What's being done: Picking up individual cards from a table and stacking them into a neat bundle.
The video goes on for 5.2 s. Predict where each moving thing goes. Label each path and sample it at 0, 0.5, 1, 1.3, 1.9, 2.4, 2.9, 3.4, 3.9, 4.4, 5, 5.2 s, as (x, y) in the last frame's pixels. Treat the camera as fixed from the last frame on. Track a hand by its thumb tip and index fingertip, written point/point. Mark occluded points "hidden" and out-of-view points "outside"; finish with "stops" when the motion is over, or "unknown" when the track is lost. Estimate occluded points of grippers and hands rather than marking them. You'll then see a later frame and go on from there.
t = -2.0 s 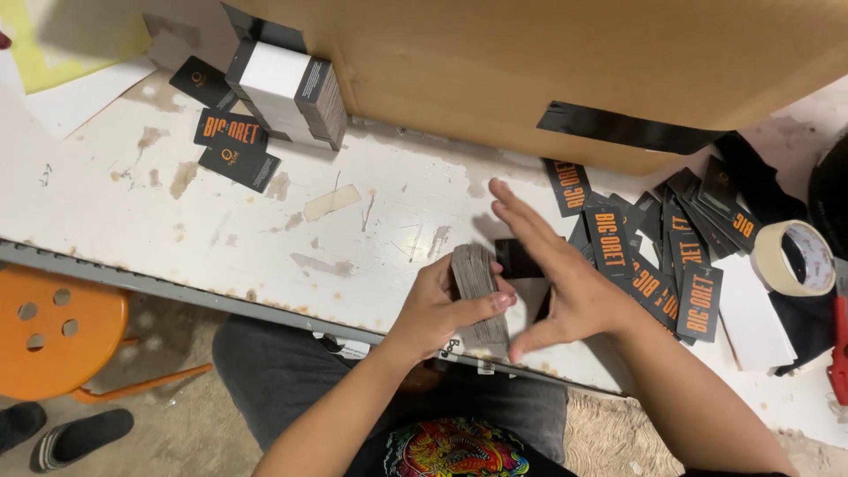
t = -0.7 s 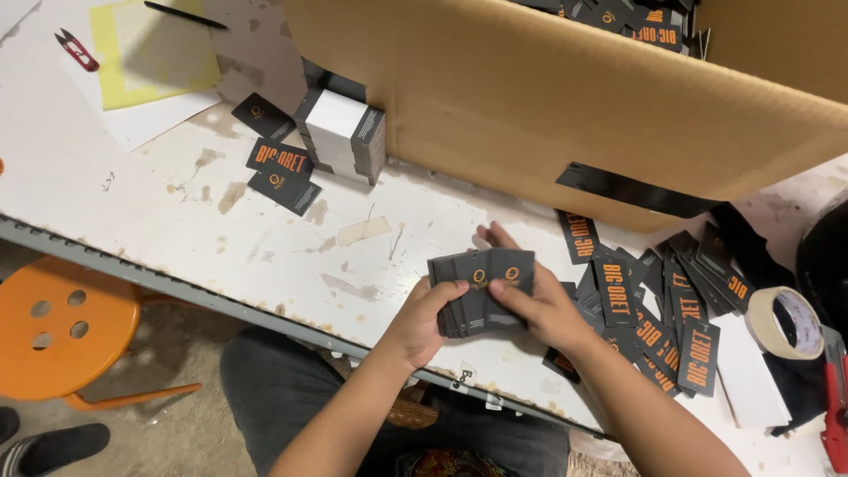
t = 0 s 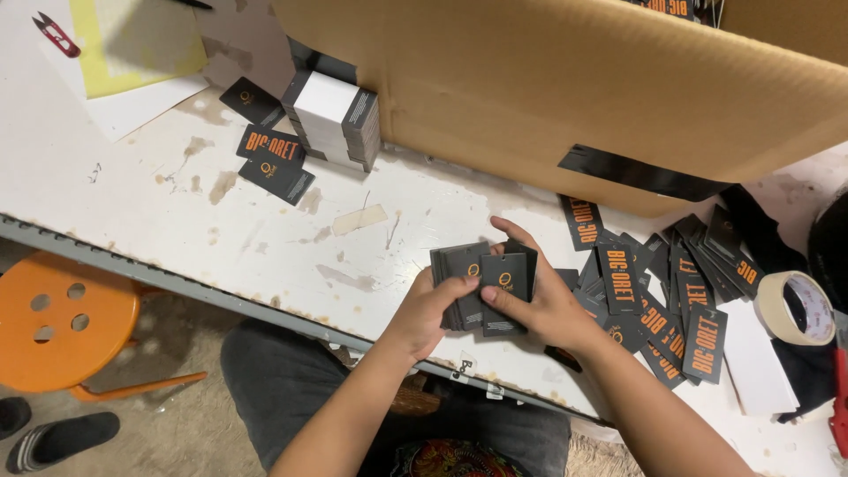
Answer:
stack of black cards: (480, 288) (487, 289) (471, 289) (482, 285) (480, 282) (484, 283) (479, 286) (483, 289) (478, 292) (474, 292) (458, 286) (447, 280)
left hand: (478, 281)/(483, 277) (496, 295)/(492, 282) (491, 290)/(487, 278) (478, 289)/(479, 276) (472, 280)/(475, 273) (490, 277)/(487, 286) (487, 280)/(488, 273) (498, 292)/(492, 283) (496, 291)/(492, 284) (490, 292)/(489, 279) (475, 278)/(481, 270) (480, 277)/(477, 261)
right hand: (481, 296)/(494, 222) (506, 334)/(523, 207) (529, 260)/(567, 189) (482, 303)/(505, 211) (486, 297)/(497, 217) (473, 319)/(504, 214) (470, 326)/(501, 212) (498, 339)/(505, 224) (508, 320)/(525, 210) (503, 303)/(547, 198) (570, 248)/(536, 197) (570, 258)/(516, 219)

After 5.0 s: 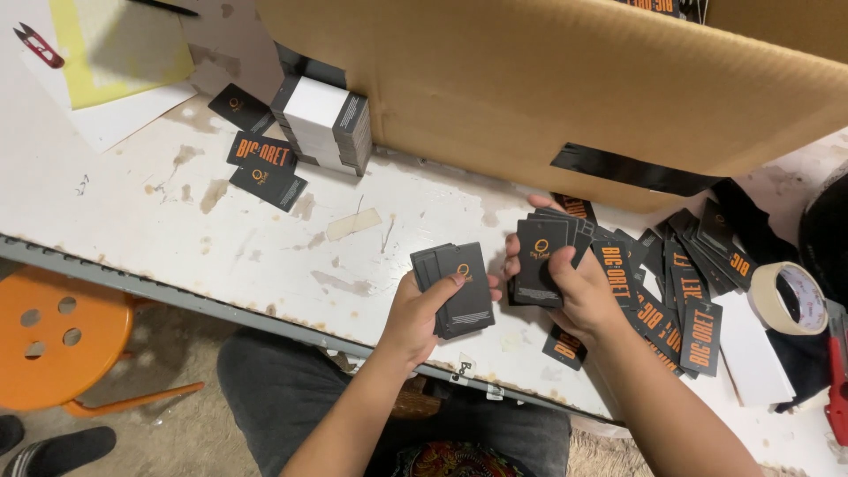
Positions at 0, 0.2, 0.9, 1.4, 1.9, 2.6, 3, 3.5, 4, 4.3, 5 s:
stack of black cards: (454, 288) (444, 282) (434, 209) (427, 198) (435, 199) (490, 261) (479, 272) (481, 278) (465, 271) (463, 270) (465, 279)
black card with orange logo: hidden hidden (485, 249) (489, 220) (494, 222) (459, 201) stops
left hand: (471, 279)/(477, 271) (477, 279)/(473, 262) (482, 229)/(461, 208) (471, 206)/(442, 191) (479, 205)/(450, 196) (515, 253)/(506, 253) (484, 258)/(498, 255) (490, 262)/(492, 260) (465, 250)/(466, 246) (466, 251)/(470, 247) (463, 268)/(486, 248)
right hand: (565, 247)/(530, 197) (565, 257)/(511, 219) (530, 239)/(530, 205) (540, 234)/(542, 200) (526, 244)/(526, 212) (540, 312)/(531, 206) (515, 255)/(542, 200) (527, 317)/(505, 213) (566, 232)/(514, 210) (548, 265)/(513, 206) (499, 275)/(522, 214)

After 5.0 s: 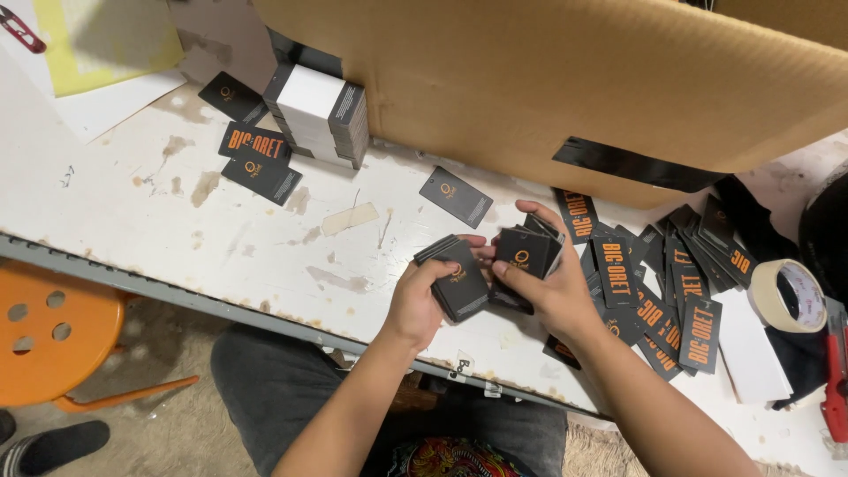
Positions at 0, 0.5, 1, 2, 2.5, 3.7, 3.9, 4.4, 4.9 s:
stack of black cards: (461, 276) (478, 281) (464, 279) (465, 276) (453, 279) (530, 296) (497, 274) (502, 282) (495, 289)
left hand: (459, 265)/(483, 244) (483, 266)/(484, 266) (489, 270)/(496, 261) (461, 263)/(470, 259) (449, 240)/(471, 239) (548, 305)/(566, 229) (525, 261)/(527, 256) (527, 292)/(522, 261) (529, 311)/(526, 268)
right hand: (495, 272)/(520, 209) (469, 315)/(514, 206) (537, 237)/(564, 185) (526, 248)/(532, 199) (509, 265)/(539, 199) (502, 313)/(561, 185) (488, 359)/(579, 197) (477, 331)/(539, 201) (466, 323)/(556, 219)

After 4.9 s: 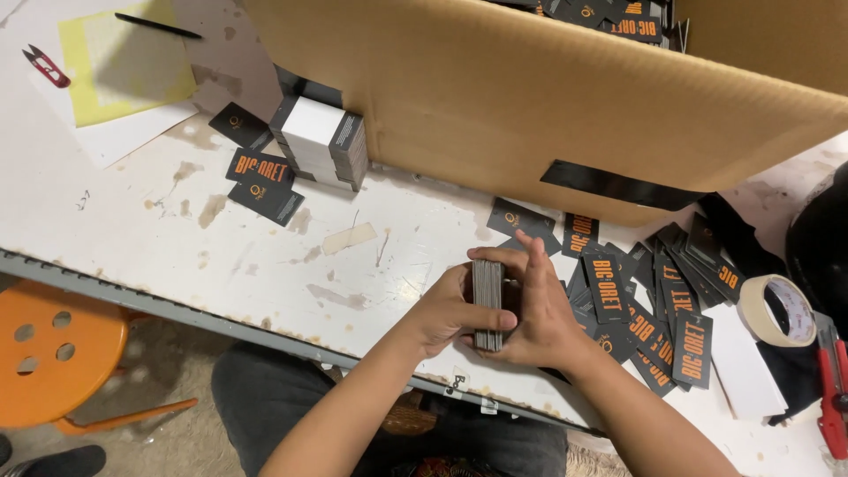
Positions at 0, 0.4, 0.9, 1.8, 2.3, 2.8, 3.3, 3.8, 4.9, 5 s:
stack of black cards: (488, 303) (491, 309) (476, 309) (481, 306) (487, 305) (493, 304) (500, 288) (486, 303) (475, 276) (474, 276)
left hand: (521, 324)/(518, 284) (519, 328)/(519, 287) (516, 319)/(515, 284) (517, 308)/(520, 282) (506, 313)/(507, 290) (513, 335)/(520, 281) (513, 331)/(508, 292) (506, 307)/(502, 284) (481, 285)/(481, 258) (502, 274)/(503, 244)
right hand: (461, 337)/(541, 236) (472, 363)/(532, 238) (452, 354)/(523, 239) (453, 341)/(546, 252) (463, 344)/(560, 231) (474, 350)/(567, 229) (475, 336)/(559, 223) (458, 343)/(544, 233) (618, 237)/(535, 207) (607, 233)/(527, 210)

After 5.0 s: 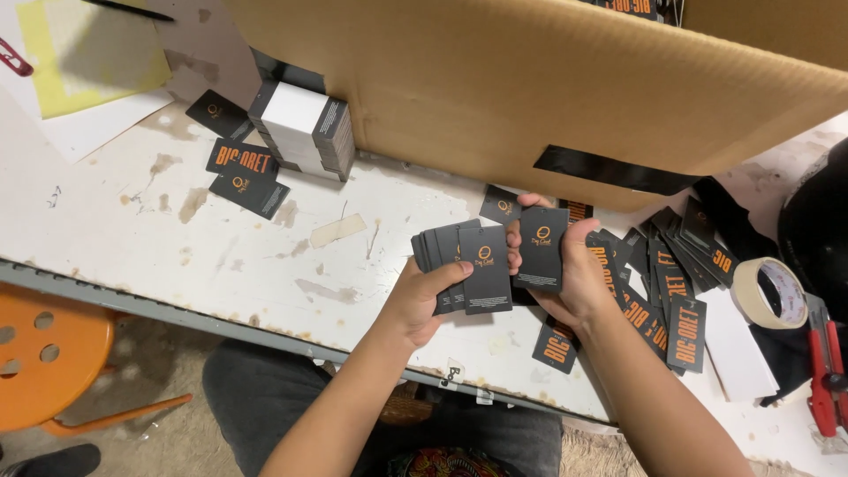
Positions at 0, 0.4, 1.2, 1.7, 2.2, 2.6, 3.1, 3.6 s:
left hand: (495, 265)/(496, 234) (473, 262)/(474, 250) (484, 273)/(485, 253) (475, 252)/(475, 248) (472, 252)/(466, 242) (471, 258)/(465, 244) (490, 259)/(484, 255) (472, 265)/(466, 246)
right hand: (601, 220)/(520, 197) (499, 257)/(514, 208) (524, 241)/(532, 190) (478, 291)/(511, 193) (524, 246)/(538, 186) (558, 229)/(547, 179) (472, 297)/(494, 217) (509, 254)/(517, 213)

